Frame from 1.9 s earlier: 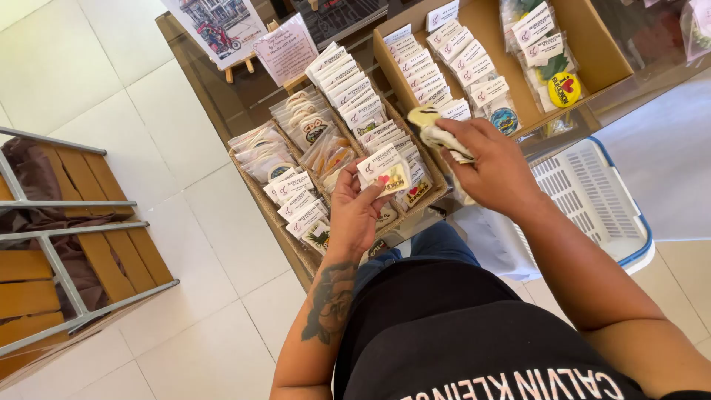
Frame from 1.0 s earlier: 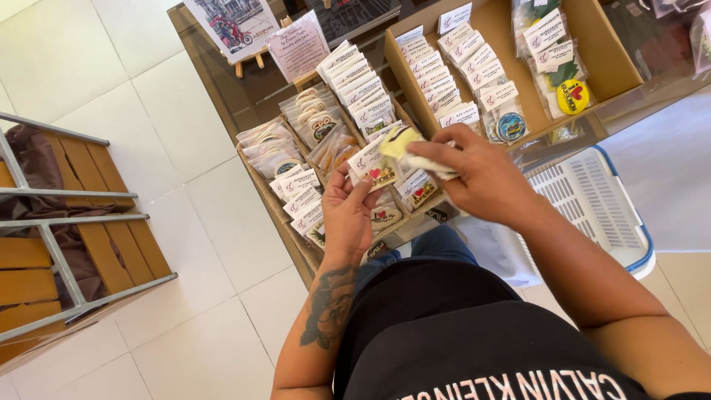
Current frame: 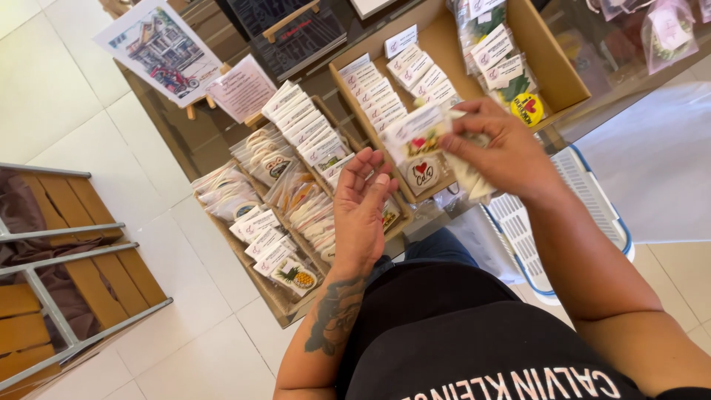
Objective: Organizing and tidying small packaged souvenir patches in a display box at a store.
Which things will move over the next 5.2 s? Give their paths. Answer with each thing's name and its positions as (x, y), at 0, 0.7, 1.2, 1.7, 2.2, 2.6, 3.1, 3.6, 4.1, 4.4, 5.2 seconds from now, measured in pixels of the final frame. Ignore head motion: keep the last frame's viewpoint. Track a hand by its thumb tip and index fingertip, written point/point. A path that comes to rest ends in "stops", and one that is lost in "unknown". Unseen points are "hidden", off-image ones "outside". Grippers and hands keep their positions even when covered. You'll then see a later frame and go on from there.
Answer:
cream and yellow wiping cloth: (469, 164) (497, 116) (480, 97) (454, 138) (397, 207) (360, 216) (325, 222) (411, 172) (490, 119) (497, 111) (452, 101)
packaged I-love-Bukidnon patch: (419, 133) (454, 91) (449, 107) (443, 117) (433, 129) (433, 129) (433, 129) (433, 129) hidden hidden hidden
packaged I-love-Bukidnon patch: (388, 213) (388, 213) (388, 213) (388, 213) (388, 213) (342, 207) (354, 195) (370, 180) (443, 106) (452, 100) (449, 112)
left hand: (386, 176)/(370, 152) (424, 137)/(415, 119) (411, 148)/(403, 132) (369, 204)/(366, 190) (376, 232)/(372, 224) (335, 212)/(325, 196) (337, 222)/(323, 200) (366, 197)/(342, 166) (421, 119)/(414, 98) (438, 108)/(430, 81) (428, 133)/(423, 107)
right hand: (441, 150)/(445, 147) (475, 98)/(476, 102) (471, 109)/(476, 112) (445, 150)/(436, 140) (396, 216)/(387, 202) (366, 214)/(351, 205) (355, 239)/(326, 231) (391, 185)/(390, 180) (467, 106)/(473, 102) (475, 99)/(476, 97) (455, 117)/(437, 73)

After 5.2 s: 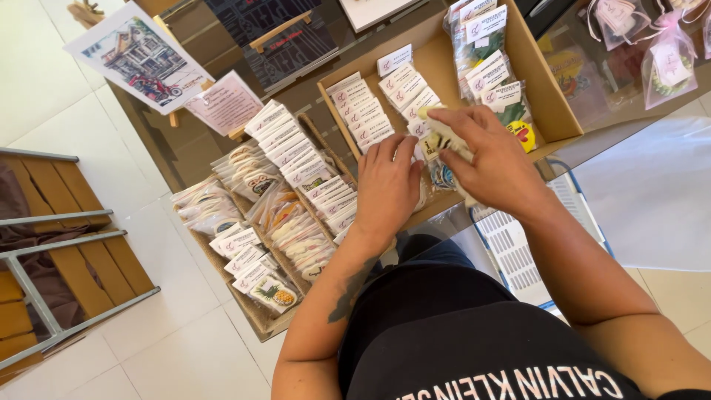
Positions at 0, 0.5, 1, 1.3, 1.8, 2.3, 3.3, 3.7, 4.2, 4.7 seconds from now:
cream and yellow wiping cloth: (443, 141) (385, 224) (353, 237) (358, 251) (338, 296) (396, 237) (393, 232) (363, 233) (355, 250) (501, 153)
packaged I-love-Bukidnon patch: (367, 245) (367, 245) (367, 245) (367, 245) (367, 245) (367, 245) (354, 245) (334, 249) (337, 234) (406, 171)
left hand: (419, 165)/(415, 140) (350, 235)/(342, 218) (361, 265)/(352, 235) (357, 291)/(349, 250) (316, 253)/(340, 248) (363, 258)/(352, 244) (357, 255)/(348, 234) (339, 257)/(332, 237) (353, 246)/(342, 222) (401, 183)/(397, 159)
right hand: (445, 157)/(430, 112) (380, 219)/(372, 204) (364, 233)/(356, 206) (366, 226)/(365, 199) (356, 294)/(319, 289) (392, 215)/(385, 212) (391, 233)/(388, 218) (364, 240)/(353, 225) (365, 256)/(351, 239) (504, 135)/(501, 119)

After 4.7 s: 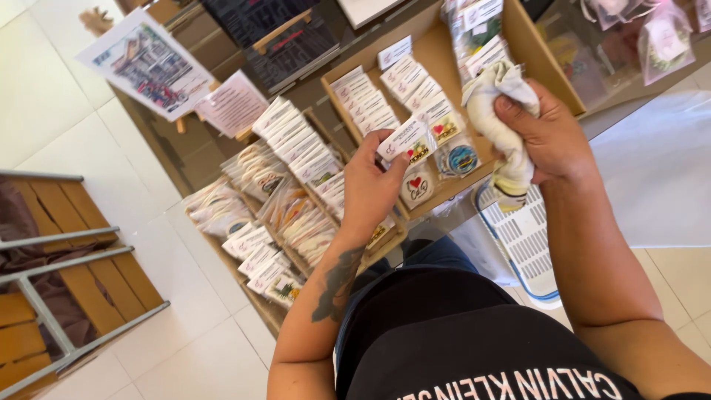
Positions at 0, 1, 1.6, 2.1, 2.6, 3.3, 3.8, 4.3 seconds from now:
cream and yellow wiping cloth: (500, 122) (438, 155) (407, 194) (405, 198) (367, 211) (459, 132) (515, 100) (489, 104)
packaged I-love-Bukidnon patch: (380, 229) (380, 229) (380, 229) (380, 229) (345, 203) (384, 173) (436, 109) (433, 108)
left hand: (403, 159)/(397, 137) (410, 150)/(404, 129) (370, 229)/(363, 214) (369, 230)/(369, 225) (357, 217)/(323, 177) (375, 194)/(367, 153) (425, 127)/(420, 90) (422, 130)/(418, 91)
right hand: (502, 103)/(498, 89) (455, 123)/(436, 118) (409, 171)/(393, 155) (408, 180)/(395, 165) (385, 232)/(365, 206) (463, 139)/(460, 110) (521, 96)/(519, 67) (486, 112)/(487, 79)

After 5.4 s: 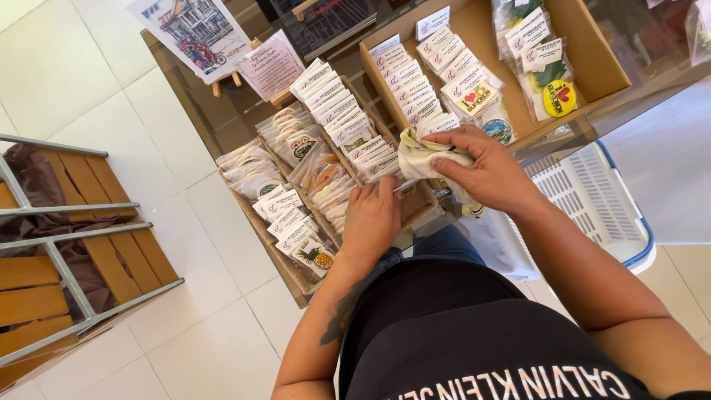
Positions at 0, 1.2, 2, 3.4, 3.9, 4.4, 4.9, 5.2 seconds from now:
cream and yellow wiping cloth: (430, 159) (487, 103) (532, 70) (434, 156) (438, 153) (449, 127) (506, 93) (568, 54)
packaged I-love-Bukidnon patch: (402, 186) (417, 141) (482, 73) (482, 79) (482, 79) (482, 79) (482, 79) hidden
packaged I-love-Bukidnon patch: hidden hidden hidden (401, 181) (402, 180) (396, 165) (439, 122) (484, 74)
left hand: (399, 196)/(396, 187) (410, 156)/(394, 116) (467, 88)/(461, 56) (387, 185)/(385, 174) (394, 189)/(394, 183) (388, 178)/(374, 152) (431, 133)/(417, 105) (474, 84)/(464, 58)
right hand: (436, 165)/(427, 141) (490, 121)/(492, 93) (535, 82)/(536, 59) (443, 166)/(438, 143) (446, 163)/(443, 139) (456, 145)/(454, 118) (513, 109)/(516, 79) (568, 64)/(576, 37)

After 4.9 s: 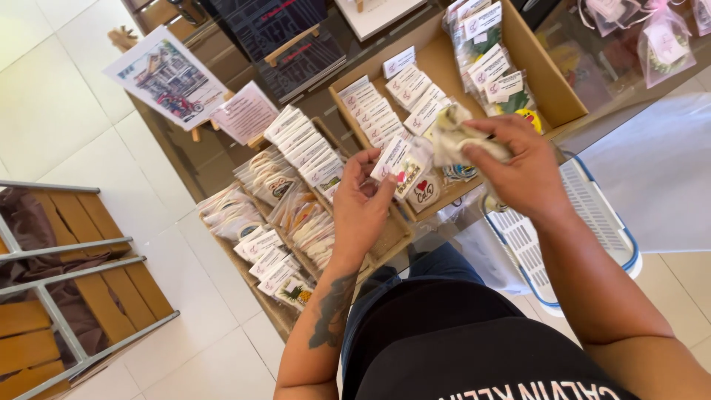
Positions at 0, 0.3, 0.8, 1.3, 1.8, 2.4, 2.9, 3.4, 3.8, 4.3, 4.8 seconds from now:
cream and yellow wiping cloth: (460, 138) (515, 98) (495, 93) (482, 108) (415, 176) (404, 190) (375, 210) (401, 185) (491, 114) (497, 87) (461, 125)
packaged I-love-Bukidnon patch: (402, 164) (443, 115) (439, 112) (436, 118) (434, 118) (434, 118) (434, 118) (434, 118) (434, 118) hidden hidden
packaged I-love-Bukidnon patch: hidden hidden hidden hidden (373, 211) (378, 209) (352, 203) (375, 192) (410, 133) (440, 109) (447, 106)
left hand: (394, 177)/(380, 150) (433, 126)/(423, 102) (435, 117)/(419, 95) (437, 129)/(419, 92) (359, 202)/(354, 189) (363, 217)/(367, 214) (369, 211)/(353, 191) (373, 197)/(360, 178) (405, 141)/(397, 120) (430, 113)/(428, 88) (434, 142)/(433, 116)
right hand: (467, 152)/(467, 125) (516, 107)/(520, 82) (498, 106)/(494, 85) (490, 119)/(487, 95) (425, 185)/(418, 163) (413, 199)/(408, 177) (388, 221)/(375, 201) (418, 199)/(401, 177) (499, 128)/(500, 103) (504, 102)/(503, 78) (467, 134)/(461, 112)

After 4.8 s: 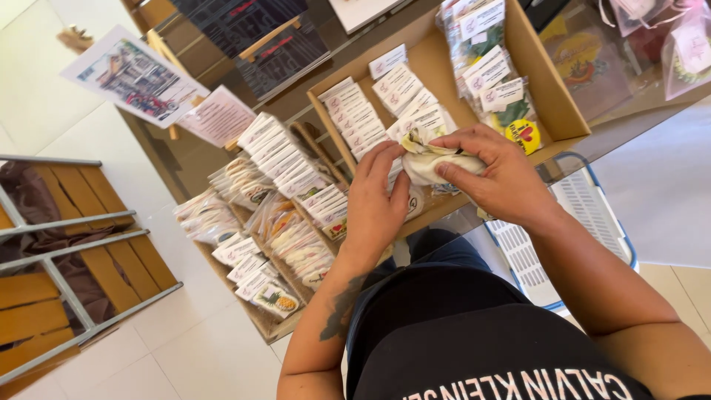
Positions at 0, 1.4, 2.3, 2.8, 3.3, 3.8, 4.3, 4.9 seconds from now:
cream and yellow wiping cloth: (433, 161) (376, 217) (377, 210) (359, 204) (410, 178) (488, 122) (486, 107) (439, 165)
packaged I-love-Bukidnon patch: (337, 222) (348, 227) (348, 216) (325, 223) (352, 199) (431, 111) (429, 107) (419, 108)
left hand: (406, 174)/(405, 149) (336, 224)/(343, 221) (346, 225)/(343, 219) (332, 232)/(319, 202) (359, 208)/(347, 181) (425, 123)/(418, 99) (424, 123)/(402, 86) (391, 165)/(381, 136)
right hand: (439, 171)/(435, 147) (382, 229)/(380, 204) (383, 223)/(381, 197) (373, 215)/(360, 194) (413, 196)/(410, 171) (492, 136)/(497, 111) (492, 121)/(491, 96) (446, 177)/(442, 152)

